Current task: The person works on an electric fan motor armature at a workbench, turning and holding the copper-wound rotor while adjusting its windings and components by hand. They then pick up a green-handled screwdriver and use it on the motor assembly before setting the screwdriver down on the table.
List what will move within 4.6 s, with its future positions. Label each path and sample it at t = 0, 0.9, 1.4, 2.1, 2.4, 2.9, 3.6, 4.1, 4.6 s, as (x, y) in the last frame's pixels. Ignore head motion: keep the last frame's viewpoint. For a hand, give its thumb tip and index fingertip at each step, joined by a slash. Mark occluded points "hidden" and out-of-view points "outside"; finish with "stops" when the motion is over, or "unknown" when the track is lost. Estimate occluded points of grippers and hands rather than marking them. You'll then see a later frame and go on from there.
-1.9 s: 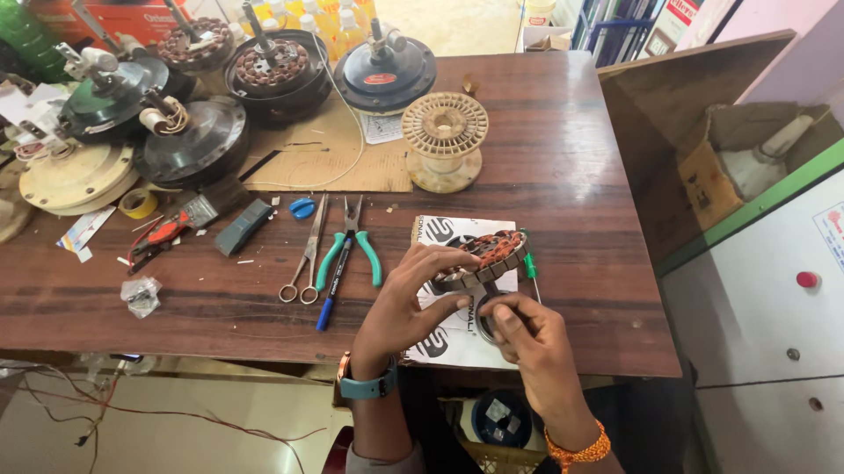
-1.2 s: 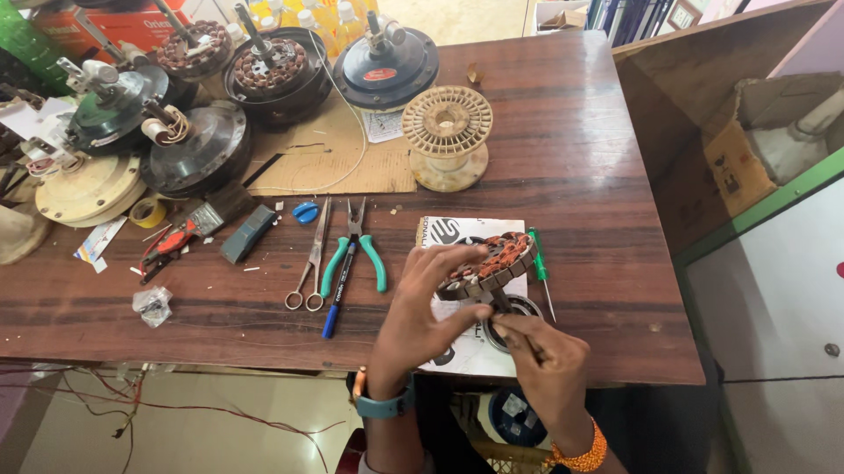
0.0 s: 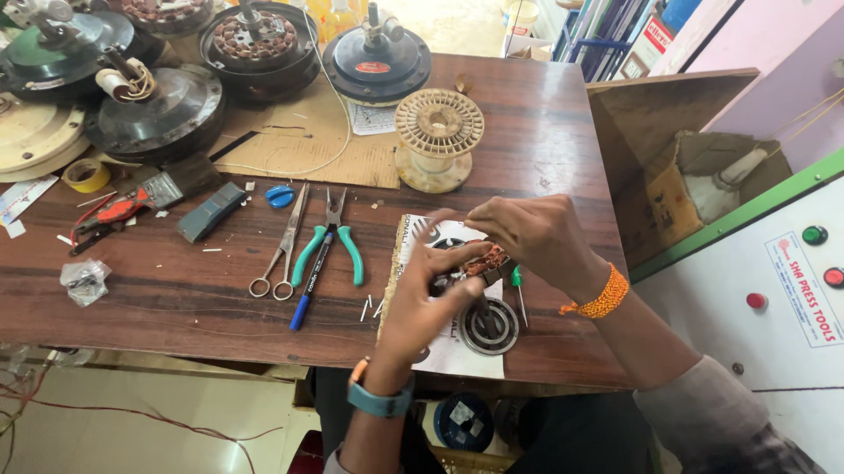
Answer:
left hand: (488, 285)/(481, 240) (490, 297)/(465, 239) (500, 285)/(491, 250) (478, 263)/(435, 195) (479, 277)/(480, 246) (498, 301)/(492, 249) (496, 299)/(500, 262) (496, 278)/(438, 207) (478, 279)/(473, 235)
right hand: (470, 226)/(478, 218) (500, 316)/(506, 316) (526, 256)/(535, 249) (483, 251)/(495, 244) (492, 307)/(499, 302) (511, 314)/(516, 312) (547, 265)/(552, 261) (490, 244)/(500, 237) (498, 296)/(505, 289)

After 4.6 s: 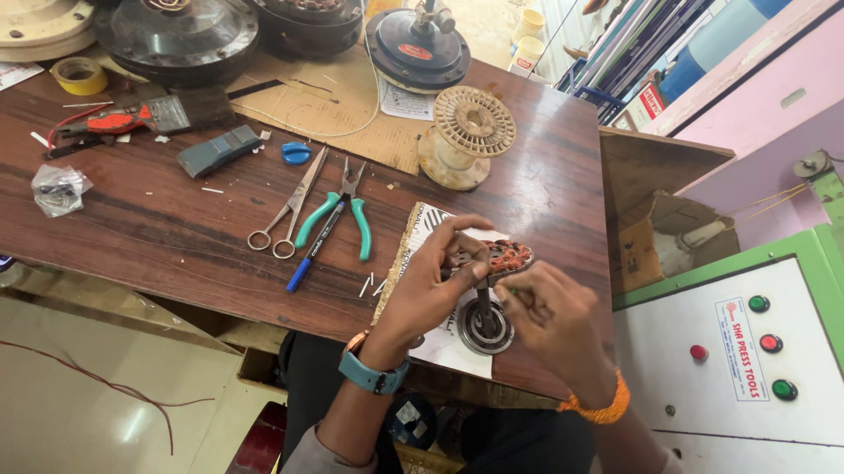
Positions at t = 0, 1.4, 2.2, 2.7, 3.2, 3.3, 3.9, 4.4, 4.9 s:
left hand: (484, 272)/(487, 228) (500, 268)/(447, 187) (495, 283)/(498, 243) (510, 289)/(518, 250) stops
right hand: (497, 292)/(505, 286) (506, 239)/(515, 232) (487, 315)/(494, 310) (553, 281)/(558, 279) (535, 243)/(539, 239) (545, 248)/(548, 244) (544, 260)/(550, 252) (546, 309)/(552, 279) (552, 273)/(555, 267)

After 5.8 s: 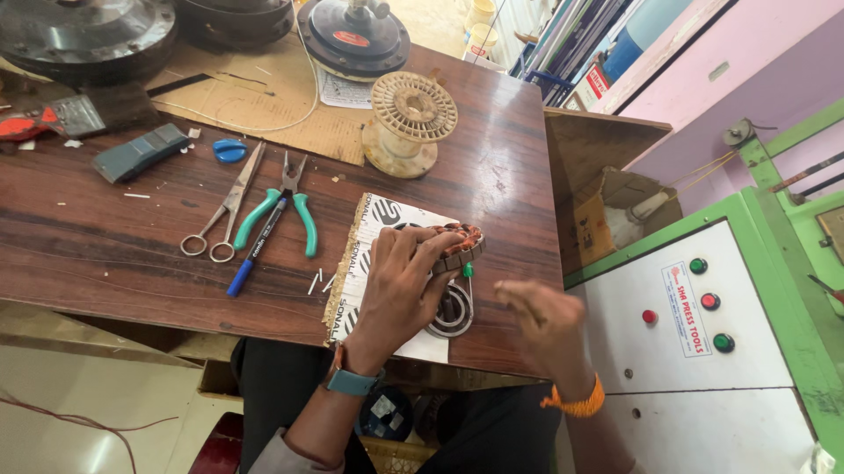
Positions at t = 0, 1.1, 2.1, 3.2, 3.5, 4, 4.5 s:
copper-wound fan armature: (446, 248) (446, 246) (443, 246) (430, 247) (419, 241) stops
left hand: (455, 274)/(456, 232) (448, 247)/(407, 175) (458, 280)/(451, 226) (431, 271)/(443, 237) (434, 266)/(404, 165) (428, 228)/(388, 160) (406, 237)/(396, 194)
right hand: (506, 292)/(499, 284) (452, 225)/(460, 216) (467, 302)/(474, 304) (458, 226)/(461, 220) (434, 220)/(440, 212) (428, 208)/(438, 199) (408, 269)/(417, 260)

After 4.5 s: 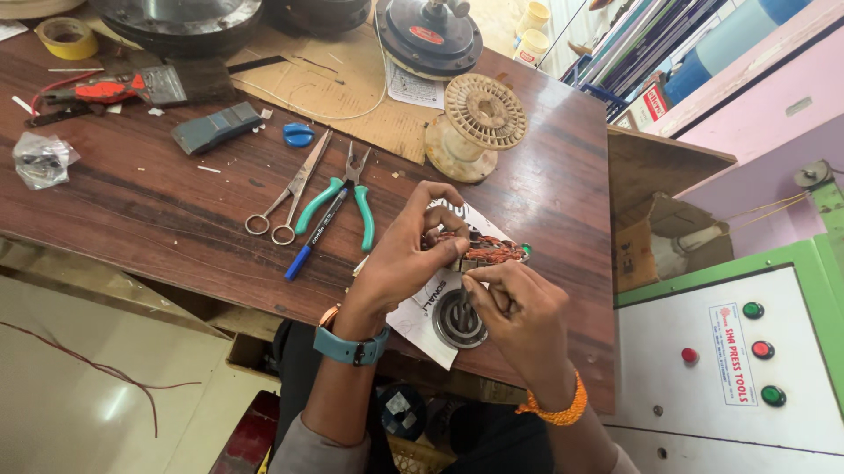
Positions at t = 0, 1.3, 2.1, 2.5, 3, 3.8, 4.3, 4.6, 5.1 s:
copper-wound fan armature: (475, 253) (486, 254) (471, 251) (471, 251) (464, 249) (455, 255) (468, 263) stops
white printed cardboard sheet: (438, 278) (438, 278) (438, 278) (438, 272) (431, 274) (434, 283) (453, 293) (462, 289) (462, 289)
round steel bearing: (460, 319) (460, 319) (460, 319) (460, 319) (465, 317) (454, 326) (483, 329) stops
left hand: (465, 247)/(458, 202) (483, 263)/(483, 232) (427, 290)/(429, 214) (383, 308)/(376, 269) (372, 312)/(364, 284) (408, 365)/(395, 337) (407, 340)/(402, 306) (471, 296)/(471, 247) (475, 291)/(487, 247)
right hand: (465, 281)/(475, 273) (462, 286)/(463, 284) (458, 312)/(461, 302) (458, 349)/(481, 303) (455, 351)/(484, 302) (436, 363)/(473, 318) (515, 349)/(535, 317) (466, 301)/(466, 284) (493, 320)/(482, 318)

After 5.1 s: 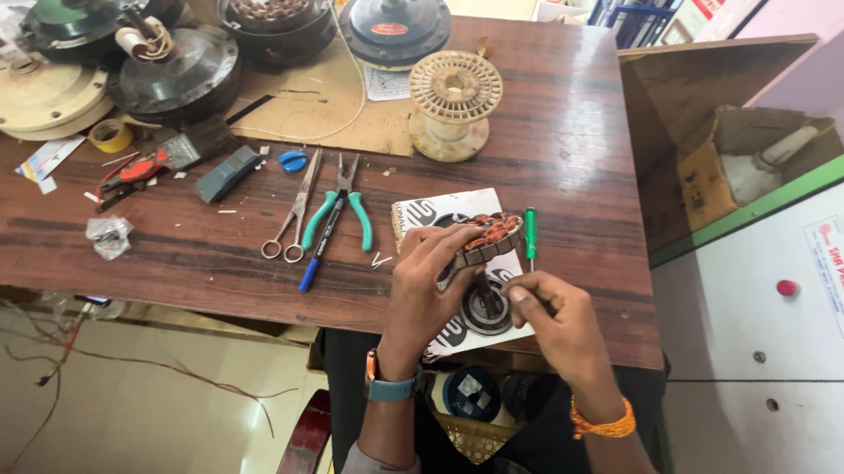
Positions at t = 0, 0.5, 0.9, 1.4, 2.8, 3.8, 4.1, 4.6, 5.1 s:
left hand: (479, 269)/(476, 224) (481, 266)/(476, 226) (479, 267)/(477, 225) (484, 256)/(481, 225) (493, 281)/(492, 240) (474, 232)/(416, 172) (473, 230)/(438, 163) (469, 231)/(471, 200) (503, 266)/(493, 223)
right hand: (515, 293)/(505, 293) (523, 239)/(526, 232) (520, 227)/(528, 212) (539, 203)/(541, 197) (518, 212)/(514, 205) (474, 203)/(476, 192) (484, 230)/(490, 216) (491, 284)/(497, 285) (550, 276)/(553, 269)

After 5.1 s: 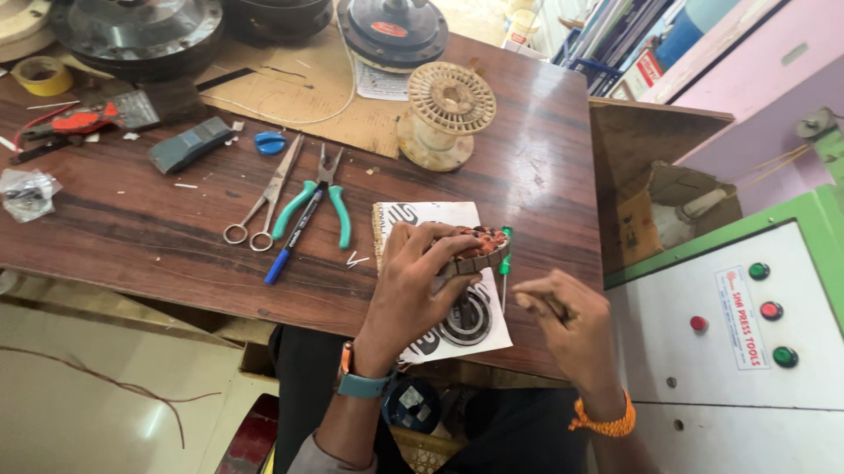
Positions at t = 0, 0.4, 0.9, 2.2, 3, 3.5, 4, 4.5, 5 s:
left hand: (479, 281)/(477, 238) (474, 278)/(472, 235) (477, 281)/(461, 244) (476, 282)/(478, 238) (491, 272)/(433, 182) (462, 249)/(451, 187) (481, 291)/(476, 232) (464, 278)/(483, 238) (462, 270)/(488, 237)
right hand: (519, 295)/(522, 289) (492, 248)/(499, 239) (489, 232)/(494, 223) (493, 316)/(497, 312) (486, 222)/(489, 216) (475, 262)/(478, 250) (475, 316)/(481, 313) (500, 324)/(497, 315) (535, 246)/(536, 237)

